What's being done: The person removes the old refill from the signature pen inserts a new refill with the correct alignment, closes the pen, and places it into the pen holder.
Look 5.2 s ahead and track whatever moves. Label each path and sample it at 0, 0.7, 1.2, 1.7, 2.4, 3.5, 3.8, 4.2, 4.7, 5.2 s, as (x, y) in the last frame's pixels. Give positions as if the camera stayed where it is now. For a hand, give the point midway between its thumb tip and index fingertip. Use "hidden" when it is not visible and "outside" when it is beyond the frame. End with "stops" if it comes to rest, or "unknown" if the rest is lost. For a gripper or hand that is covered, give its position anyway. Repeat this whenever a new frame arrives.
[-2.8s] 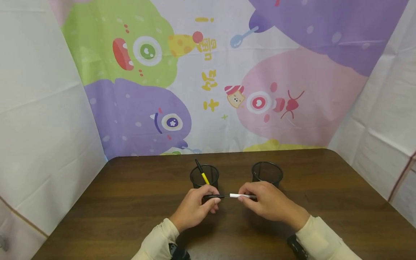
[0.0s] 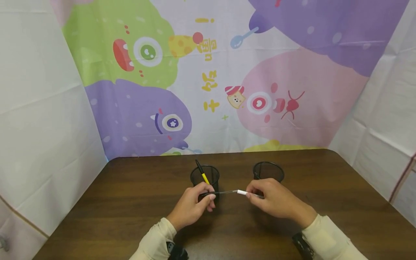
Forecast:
white pen barrel: (250, 194) (251, 194) (250, 198) (247, 204) (244, 209) (246, 214) stops
right hand: (244, 192) (245, 192) (244, 195) (242, 202) (242, 206) (246, 212) (247, 212) (247, 212) (243, 209) (235, 201)

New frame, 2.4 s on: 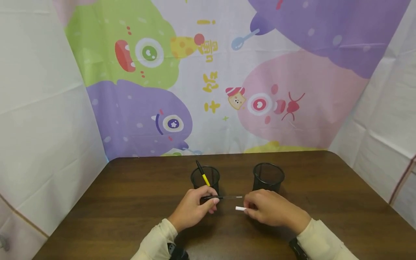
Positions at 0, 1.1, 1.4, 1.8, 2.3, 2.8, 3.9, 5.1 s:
right hand: (242, 207) (246, 212) (247, 213) (247, 213) (243, 210) (236, 202) (231, 199) (228, 202)

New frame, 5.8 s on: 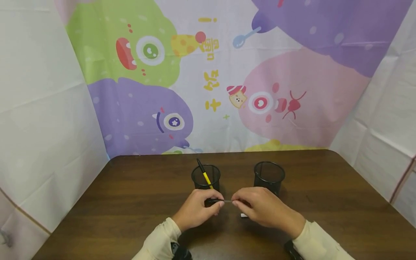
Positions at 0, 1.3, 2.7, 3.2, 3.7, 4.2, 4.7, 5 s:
thin pen refill: (230, 201) (233, 198) (236, 195) (236, 196) (237, 195) (237, 199) (238, 201) (240, 202)
right hand: (229, 199) (235, 197) (239, 194) (240, 193) (241, 193) (240, 195) (242, 198) (242, 200)

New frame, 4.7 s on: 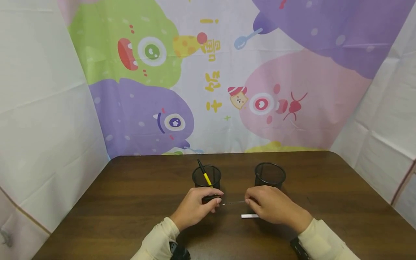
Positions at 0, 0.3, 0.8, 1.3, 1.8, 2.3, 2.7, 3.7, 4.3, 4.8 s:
thin pen refill: (239, 201) (241, 203) (243, 204) (245, 205) (245, 207) (245, 210) stops
right hand: (243, 198) (243, 200) (244, 201) (246, 201) (247, 205) (248, 205) (246, 206) (242, 197) (245, 189) (246, 182)

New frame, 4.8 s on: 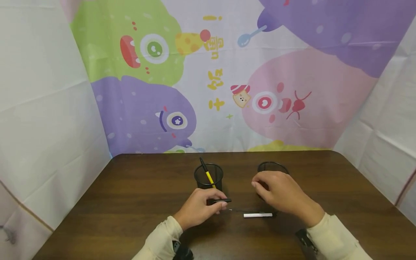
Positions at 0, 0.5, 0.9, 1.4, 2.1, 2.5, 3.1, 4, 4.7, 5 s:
right hand: (248, 182) (249, 174) (253, 169) (256, 170) (255, 175) (254, 177) (254, 179) (256, 182) (254, 174) (255, 167)

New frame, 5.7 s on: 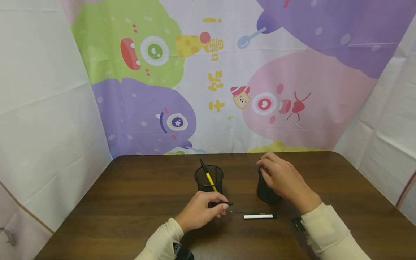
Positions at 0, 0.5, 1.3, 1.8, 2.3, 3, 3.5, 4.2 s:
thin pen refill: (261, 160) (259, 162) (258, 172) (255, 176) (254, 182) (251, 192) (249, 197) (250, 200)
right hand: (255, 166) (256, 167) (250, 170) (246, 174) (244, 180) (240, 192) (238, 194) (239, 198)

